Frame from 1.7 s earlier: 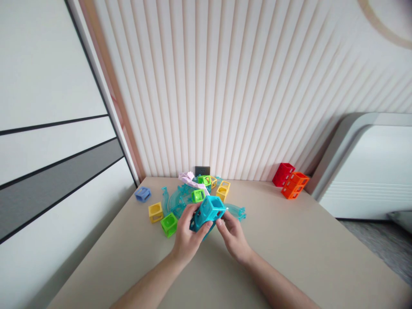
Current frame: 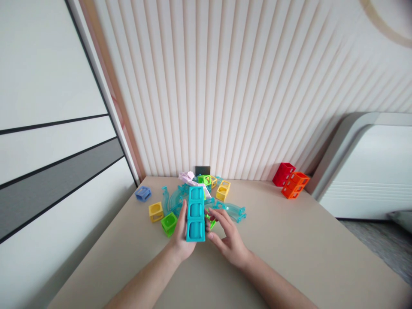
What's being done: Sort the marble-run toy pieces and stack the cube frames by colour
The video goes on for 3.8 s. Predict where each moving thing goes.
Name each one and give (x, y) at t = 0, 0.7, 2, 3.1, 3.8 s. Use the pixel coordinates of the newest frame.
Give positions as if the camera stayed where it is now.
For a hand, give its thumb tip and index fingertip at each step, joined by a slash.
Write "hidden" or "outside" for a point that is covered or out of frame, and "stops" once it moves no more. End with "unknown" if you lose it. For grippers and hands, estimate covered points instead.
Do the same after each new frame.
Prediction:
teal cube frame stack: (196, 215) (197, 214) (194, 212) (321, 207) (319, 206)
left hand: (188, 199)/(206, 212) (185, 204)/(202, 204) (190, 219)/(200, 201) (133, 186)/(133, 184) (136, 192)/(134, 192)
right hand: (209, 234)/(207, 210) (217, 225)/(212, 209) (210, 247)/(212, 210) (311, 211)/(318, 210) (301, 174)/(306, 165)

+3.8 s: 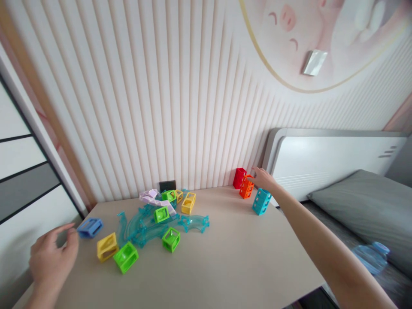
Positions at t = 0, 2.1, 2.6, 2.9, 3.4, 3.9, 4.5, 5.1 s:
blue cube frame: (90, 227) (90, 227) (90, 227) (90, 227) (91, 229) (88, 229) (160, 236) (204, 250)
left hand: (76, 229)/(73, 230) (79, 229)/(77, 226) (88, 228)/(81, 227) (92, 232)/(90, 226) (91, 234)/(90, 227) (88, 233)/(85, 229) (156, 247)/(149, 244) (197, 272)/(205, 262)
right hand: (249, 178)/(252, 169) (242, 173)/(244, 169) (274, 180)/(281, 174) (258, 203)/(277, 196) (255, 203)/(263, 200) (255, 203)/(270, 199) (201, 255)/(197, 238) (204, 261)/(208, 239)

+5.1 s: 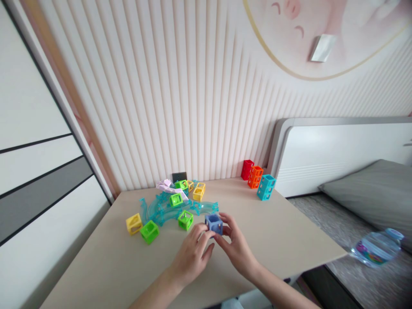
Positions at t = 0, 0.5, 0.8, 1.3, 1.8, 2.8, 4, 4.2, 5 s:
blue cube frame: (214, 224) (259, 205) (279, 207) (275, 207) stops
clear teal curved track: (207, 207) (207, 207) (207, 207) (207, 207) (207, 207) (205, 206) (190, 207) stops
left hand: (210, 242)/(216, 234) (202, 232)/(211, 228) (188, 222)/(191, 213) (188, 224)/(189, 210) (181, 224)/(188, 210) (184, 223)/(188, 209) (186, 215)/(178, 200) stops
right hand: (215, 233)/(218, 217) (254, 209)/(258, 200) (274, 208)/(280, 202) (255, 207)/(256, 195) (204, 208)/(202, 199) (211, 210)/(207, 202) (196, 214)/(194, 199) stops

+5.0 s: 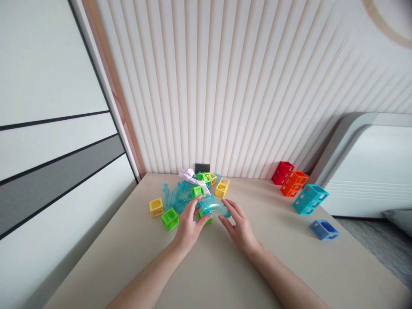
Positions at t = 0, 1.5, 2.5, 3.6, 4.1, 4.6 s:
clear teal curved track: (214, 204) (213, 201) (216, 201) (215, 201) (215, 202) (205, 228)
left hand: (209, 214)/(202, 198) (206, 211)/(198, 200) (209, 215)/(201, 204) (209, 214)/(202, 202) (209, 213)/(201, 203) (197, 239)/(190, 232)
right hand: (222, 215)/(221, 199) (226, 211)/(231, 194) (224, 211)/(228, 197) (224, 209)/(229, 200) (225, 209)/(230, 199) (217, 235)/(219, 224)

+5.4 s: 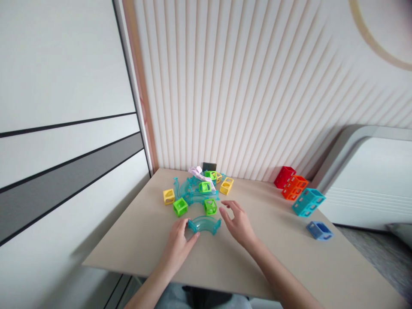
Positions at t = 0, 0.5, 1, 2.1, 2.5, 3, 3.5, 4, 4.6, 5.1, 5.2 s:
green cube frame: (210, 207) (211, 206) (233, 196) stops
right hand: (220, 209)/(219, 205) (212, 207)/(212, 208) (235, 196)/(235, 200) (211, 238)/(207, 218) (212, 231)/(208, 217) (221, 208)/(213, 200) (220, 210)/(214, 202) (222, 208)/(217, 205) (222, 210)/(216, 199) (220, 209)/(219, 208) (220, 208)/(219, 206)

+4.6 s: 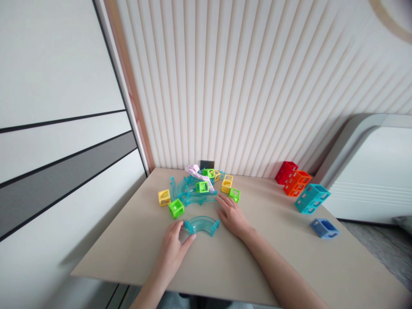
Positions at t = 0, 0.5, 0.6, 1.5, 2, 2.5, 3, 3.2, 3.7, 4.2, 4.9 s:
clear teal straight track: (203, 197) (203, 201) (204, 200) (214, 200) (217, 204) (217, 213) (229, 213) stops
green cube frame: (202, 187) (202, 187) (202, 187) (202, 187) (202, 187) (202, 187) (202, 187) (202, 187) (214, 192) (223, 194) (223, 194)
clear teal curved track: hidden hidden hidden (192, 201) (192, 201) (192, 201) (192, 201) (192, 201) (194, 199) (198, 193) (205, 184)
right hand: (221, 210)/(214, 199) (218, 209)/(217, 208) (218, 207)/(217, 206) (231, 195)/(229, 207) (233, 196)/(235, 211) (233, 203)/(235, 216) (196, 203)/(197, 205) (197, 203)/(197, 203) (201, 198)/(199, 197) (201, 196)/(197, 188) (204, 181)/(205, 175)

